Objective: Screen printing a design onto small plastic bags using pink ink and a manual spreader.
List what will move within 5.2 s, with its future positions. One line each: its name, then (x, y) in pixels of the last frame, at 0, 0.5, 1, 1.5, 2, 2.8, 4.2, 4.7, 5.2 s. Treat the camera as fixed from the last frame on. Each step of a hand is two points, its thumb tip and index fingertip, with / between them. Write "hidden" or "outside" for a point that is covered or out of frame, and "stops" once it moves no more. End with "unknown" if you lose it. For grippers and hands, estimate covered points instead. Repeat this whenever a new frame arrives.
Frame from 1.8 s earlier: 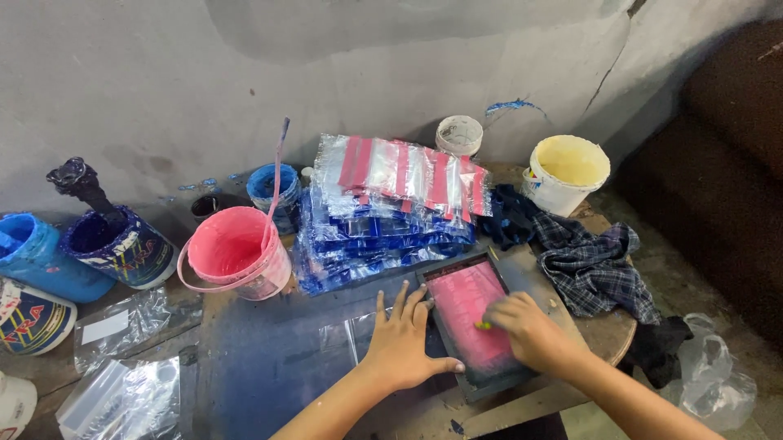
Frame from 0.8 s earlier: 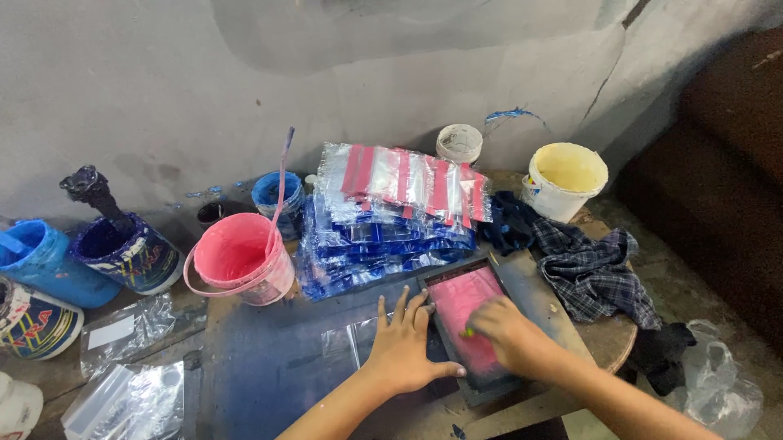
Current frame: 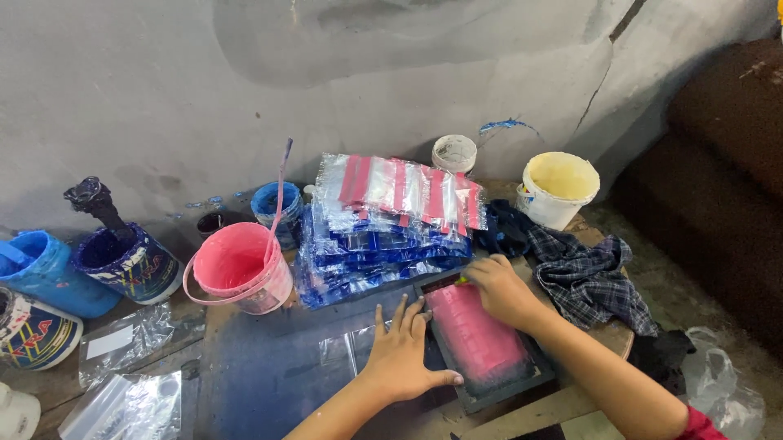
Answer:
small yellow spreader: (464, 280) (491, 353) (457, 286) (475, 348) (453, 298) (484, 369) (486, 302) (481, 301) (510, 354)
right hand: (477, 280)/(460, 275) (519, 350)/(493, 352) (476, 282)/(457, 279) (501, 345)/(476, 348) (469, 294)/(454, 296) (508, 365)/(483, 367) (501, 298)/(487, 313) (497, 299)/(480, 298) (528, 352)/(511, 356)

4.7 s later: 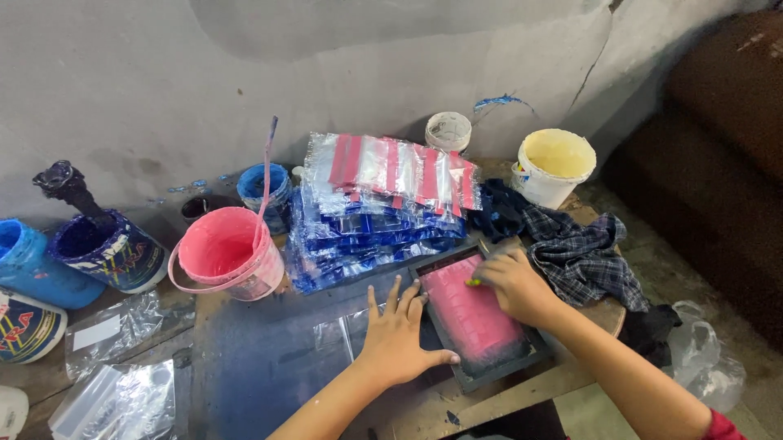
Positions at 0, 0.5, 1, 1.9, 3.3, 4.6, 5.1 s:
small yellow spreader: (475, 282) (503, 333) (449, 262) (475, 309) (449, 273) (454, 262) (484, 321)
left hand: (462, 357)/(424, 296) (462, 359)/(424, 297) (462, 358)/(425, 294) (462, 359)/(424, 295) (452, 333)/(421, 283) stops
right hand: (491, 280)/(473, 279) (522, 331)/(504, 336) (463, 256)/(448, 257) (496, 303)/(474, 317) (464, 269)/(448, 275) (466, 259)/(454, 259) (510, 321)/(481, 319)

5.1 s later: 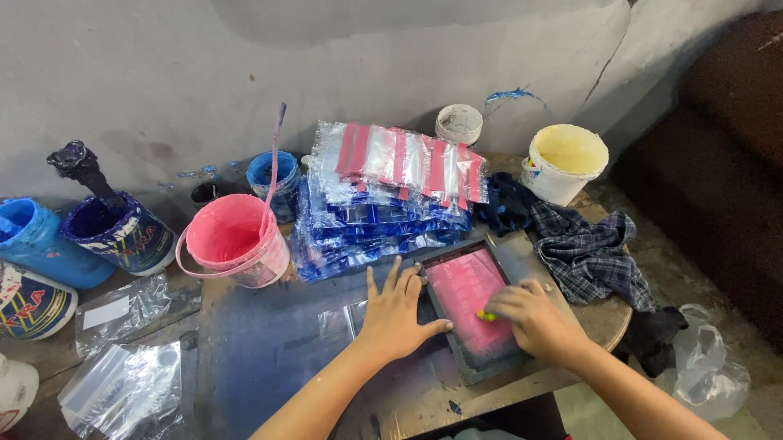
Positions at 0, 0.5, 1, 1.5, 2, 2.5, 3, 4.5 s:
small yellow spreader: (486, 315) (491, 298) (480, 271) (512, 335) (458, 254) (487, 324) (462, 281) (449, 247)
right hand: (511, 316)/(482, 313) (509, 291)/(486, 298) (495, 266)/(478, 269) (537, 338)/(508, 331) (467, 250)/(457, 250) (511, 325)/(486, 322) (477, 279)/(464, 278) (456, 238)/(442, 243)

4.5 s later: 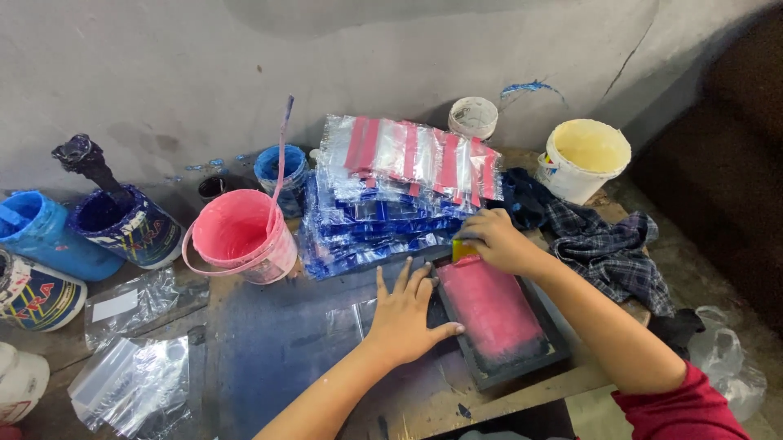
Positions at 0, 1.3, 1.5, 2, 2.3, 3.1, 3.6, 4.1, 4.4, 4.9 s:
small yellow spreader: (462, 249) (426, 249) stops
black screen printing frame with pink mesh: (493, 312) (492, 310) (493, 310) (496, 308) (496, 307) (499, 307) (500, 304) (458, 309) (438, 316) (434, 319)
left hand: (465, 327)/(433, 283) (421, 312)/(417, 297) (421, 311)/(422, 294) (422, 314)/(421, 297) (424, 313)/(419, 298) (421, 312)/(420, 295) (424, 309)/(421, 291) (405, 269)/(383, 292) (381, 263)/(362, 292) (384, 281)/(363, 307)
right hand: (468, 238)/(454, 242) (521, 280)/(526, 278) (520, 278)/(524, 277) (524, 277)/(527, 277) (524, 279)/(527, 276) (528, 279)/(527, 272) (526, 277)/(531, 268) (483, 281)/(488, 267) (472, 287)/(468, 271) (468, 293)/(466, 277)

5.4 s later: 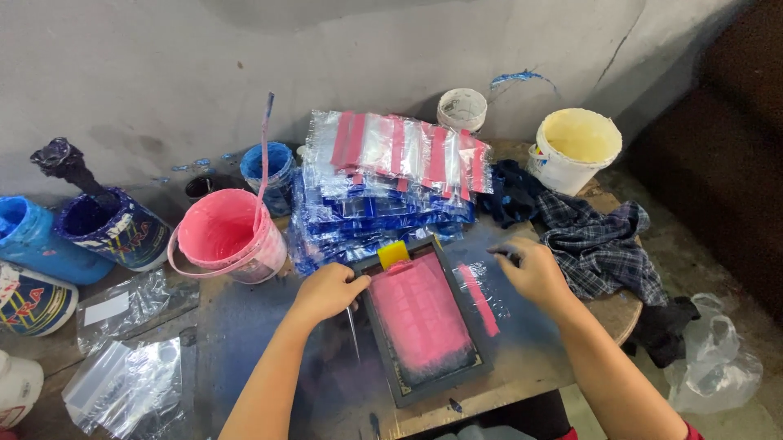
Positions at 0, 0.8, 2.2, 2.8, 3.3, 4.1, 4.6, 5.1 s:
small yellow spreader: (393, 254) (393, 254) (393, 254) (393, 254) (393, 254) (395, 278) (404, 316) (397, 274)
black screen printing frame with pink mesh: (420, 318) (435, 313) stops
left hand: (370, 278)/(354, 305) (381, 267)/(366, 296) (385, 268)/(366, 296) (381, 267)/(365, 296) (386, 278)/(380, 253) (407, 344)/(381, 272) stops
right hand: (494, 256)/(491, 250) (481, 275)/(481, 264) (483, 277)/(482, 265) (481, 271)/(481, 261) (457, 256)/(450, 253) (436, 301)/(426, 287) (454, 330)/(444, 319) (451, 276)/(424, 275)

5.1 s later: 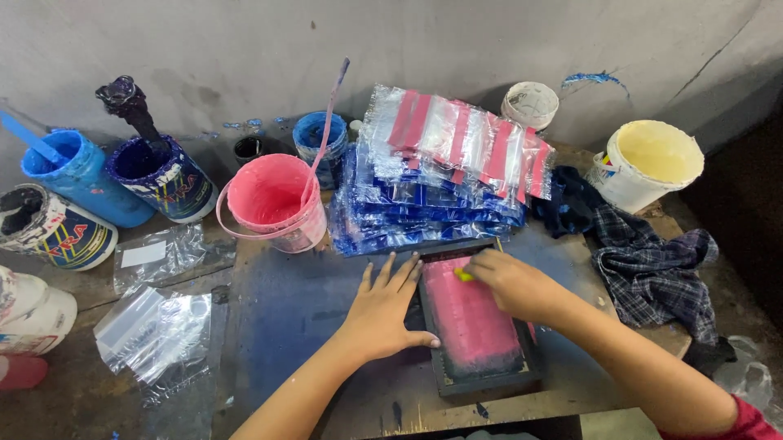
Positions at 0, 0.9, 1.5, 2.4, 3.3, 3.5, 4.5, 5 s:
small yellow spreader: (465, 274) (449, 260) (478, 355) (488, 331) (456, 277) (467, 308) (455, 300) (479, 333)
right hand: (492, 280)/(462, 274) (463, 263)/(451, 255) (508, 357)/(475, 354) (521, 338)/(488, 330) (479, 278)/(459, 273) (493, 312)/(469, 305) (485, 301)/(454, 297) (523, 333)/(472, 333)

